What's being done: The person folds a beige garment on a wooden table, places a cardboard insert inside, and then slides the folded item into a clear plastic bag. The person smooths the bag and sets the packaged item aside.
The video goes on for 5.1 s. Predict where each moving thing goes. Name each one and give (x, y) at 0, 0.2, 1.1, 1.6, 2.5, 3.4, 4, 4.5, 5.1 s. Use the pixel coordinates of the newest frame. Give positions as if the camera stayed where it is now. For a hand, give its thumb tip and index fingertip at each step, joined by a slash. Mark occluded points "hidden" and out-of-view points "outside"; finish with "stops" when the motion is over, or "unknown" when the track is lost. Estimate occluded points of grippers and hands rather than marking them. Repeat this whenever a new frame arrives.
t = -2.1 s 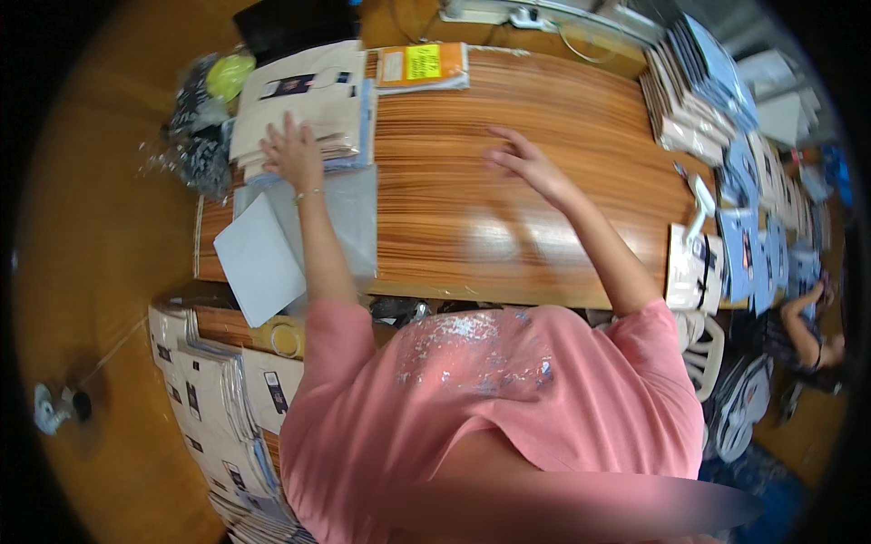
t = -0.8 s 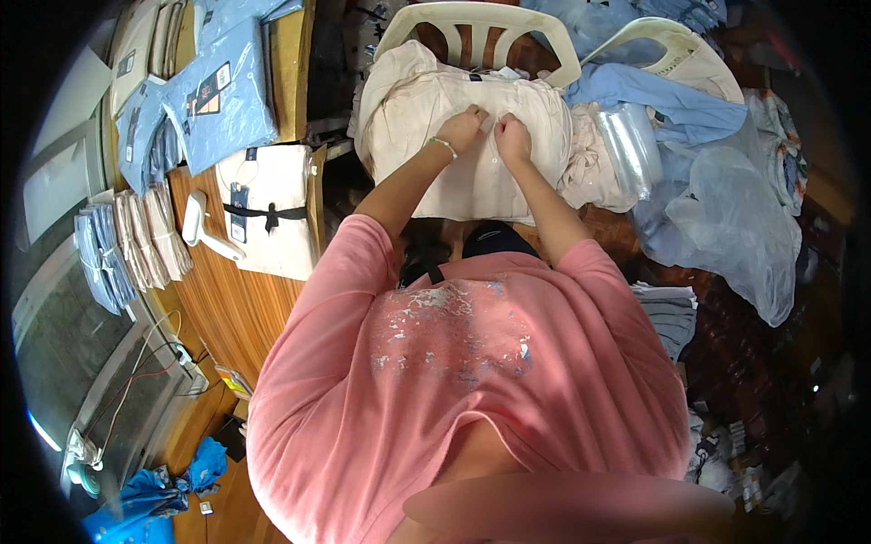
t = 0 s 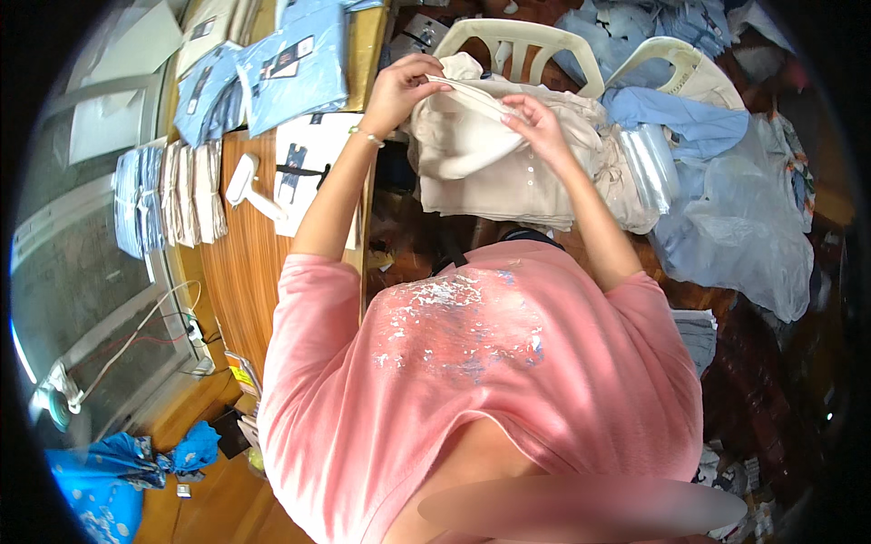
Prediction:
beige long-sleeved shirt: (470, 133) (467, 125) (454, 190) (459, 193) (496, 184) (770, 79) (507, 239) (314, 348) (163, 369)
left hand: (450, 87)/(446, 81) (411, 102)/(407, 99) (430, 227)/(422, 220) (431, 235)/(423, 228) (444, 215)/(420, 172) unknown
right hand: (503, 115)/(502, 112) (500, 98)/(501, 83) (482, 218)/(486, 211) (485, 227)/(489, 219) (536, 136)/(518, 123) unknown

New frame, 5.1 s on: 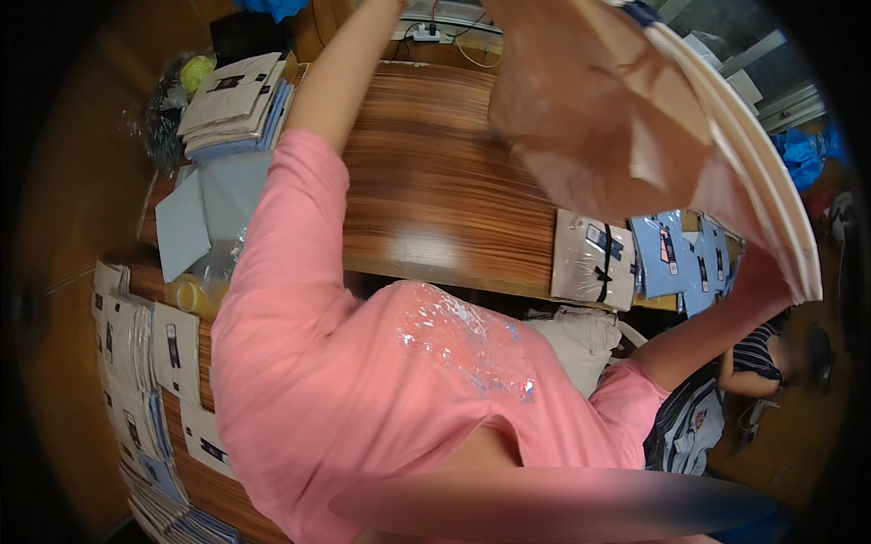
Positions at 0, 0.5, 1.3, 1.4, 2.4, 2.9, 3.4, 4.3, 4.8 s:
beige long-sleeved shirt: (633, 122) (388, 116) (400, 155) (395, 155) (372, 170) (399, 173) (410, 179) (357, 172) (357, 172)
left hand: outside (314, 123)/(302, 106) (303, 218)/(287, 214) (302, 215)/(293, 213) (282, 156)/(269, 141) (302, 112)/(300, 114) (338, 130)/(330, 113) (216, 215)/(199, 207) (191, 226)/(184, 226)
right hand: (802, 250)/(793, 206) (419, 185)/(410, 173) (519, 214)/(532, 209) (522, 209)/(530, 204) (479, 104)/(484, 99) (508, 143)/(517, 129) (516, 141)/(527, 127) (528, 276)/(544, 254) (445, 208)/(438, 201)

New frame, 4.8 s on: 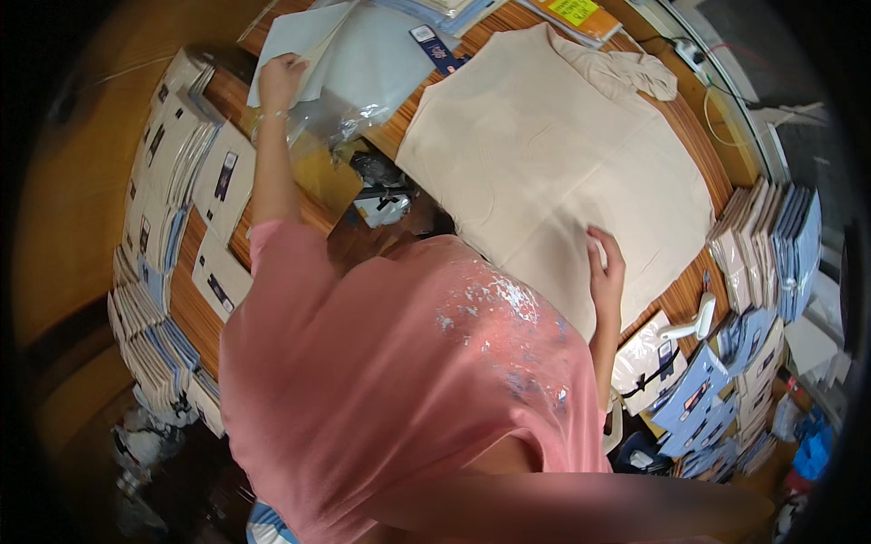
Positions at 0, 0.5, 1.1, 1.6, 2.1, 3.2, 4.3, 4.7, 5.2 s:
beige long-sleeved shirt: (558, 170) (558, 170) (567, 181) (562, 177) (562, 177) (552, 195) (586, 162) (556, 185) (546, 184)
cardboard insert sheet: (313, 48) (390, 86) (552, 187) (523, 117) (510, 114) (482, 118) stops
left hand: (307, 62)/(298, 58) (358, 88)/(355, 88) (501, 32)/(508, 30) (474, 134)/(481, 96) (474, 147)/(478, 121) (426, 194)/(440, 202) (562, 127)/(571, 122) (530, 167)/(543, 163) (477, 120)/(475, 105)
right hand: (592, 243)/(590, 230) (556, 179)/(592, 146) (583, 238)/(596, 223) (553, 154)/(563, 148) (549, 157)/(574, 140) (580, 355)/(580, 357) (661, 255)/(676, 258) (595, 292)/(622, 290) (518, 77)/(523, 67)

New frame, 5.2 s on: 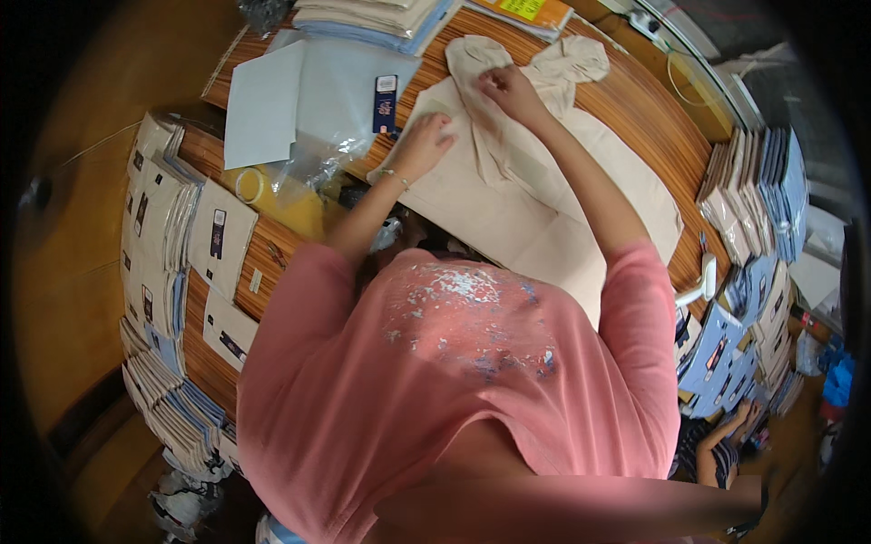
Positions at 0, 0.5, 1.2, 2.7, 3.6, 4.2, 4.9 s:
beige long-sleeved shirt: (531, 184) (520, 176) (530, 209) (528, 223) (525, 218) (516, 219) (516, 213)
left hand: (453, 137)/(448, 122) (459, 152)/(448, 123) (405, 179)/(423, 151) (413, 180)/(410, 168) (423, 194)/(422, 177) (426, 211)/(424, 185) (478, 161)/(465, 166)
right hand: (483, 87)/(486, 76) (558, 31)/(556, 32) (602, 289)/(593, 277) (635, 321)/(635, 311) (654, 268)/(659, 262) (505, 148)/(485, 134) (598, 248)/(595, 243)

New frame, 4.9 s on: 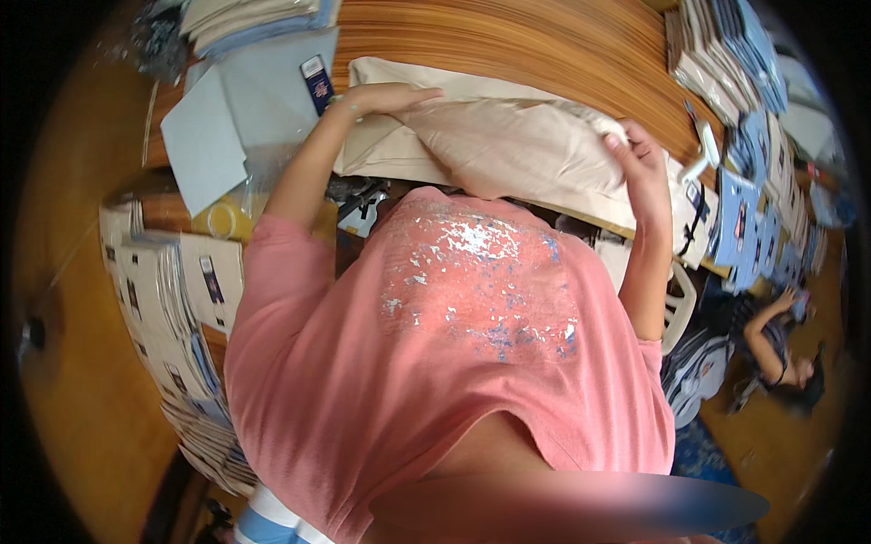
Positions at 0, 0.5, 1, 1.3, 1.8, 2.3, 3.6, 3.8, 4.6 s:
beige long-sleeved shirt: (497, 136) (502, 143) (516, 143) (525, 146) (516, 145) (497, 140) (539, 132) (541, 133) (527, 128)
left hand: (439, 97)/(427, 107) (390, 85)/(382, 72) (568, 161)/(579, 130) (587, 162)/(591, 135) (580, 149)/(575, 136) (585, 197)/(584, 160) (466, 99)/(462, 95) (461, 97)/(457, 94) (459, 84)/(447, 86)
right hand: (597, 141)/(592, 137) (618, 143)/(621, 136) (637, 184)/(653, 180) (637, 182)/(644, 168) (620, 167)/(612, 142) (605, 139)/(593, 125) (560, 68)/(559, 73) (560, 67)/(553, 64) (542, 56)/(544, 46)

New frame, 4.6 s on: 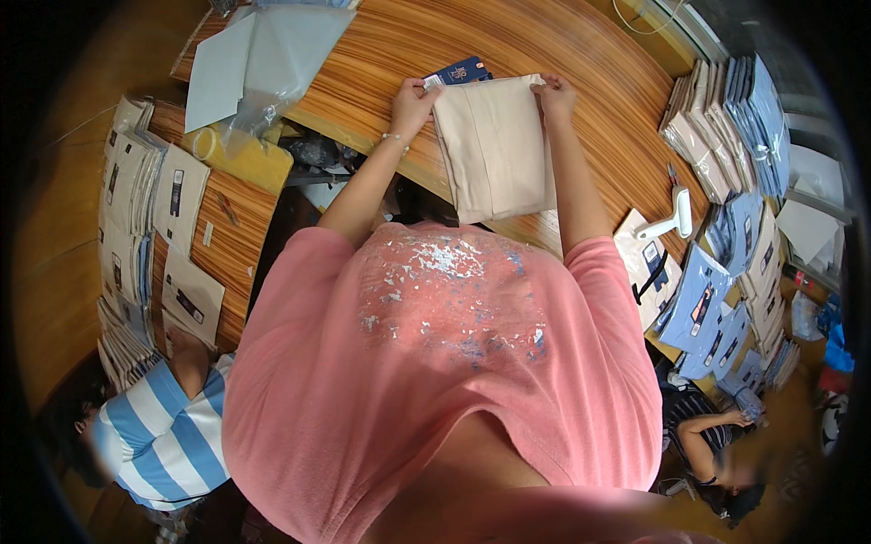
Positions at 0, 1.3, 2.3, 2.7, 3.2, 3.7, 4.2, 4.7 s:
beige long-sleeved shirt: (494, 147) (493, 150) (495, 148) (495, 146) (494, 146) (490, 145) (491, 123) (491, 123)
left hand: (439, 87)/(429, 87) (417, 152)/(418, 146) (414, 167)/(402, 165) (453, 134)/(453, 96) (499, 172)/(506, 157) (428, 108)/(427, 82) (294, 96)/(288, 93) (284, 74)/(285, 79)
right hand: (532, 86)/(539, 78) (526, 225)/(528, 220) (508, 227)/(515, 222) (502, 217)/(509, 199) (513, 204)/(520, 191) (524, 153)/(551, 139) (362, 104)/(360, 93) (292, 66)/(293, 54)

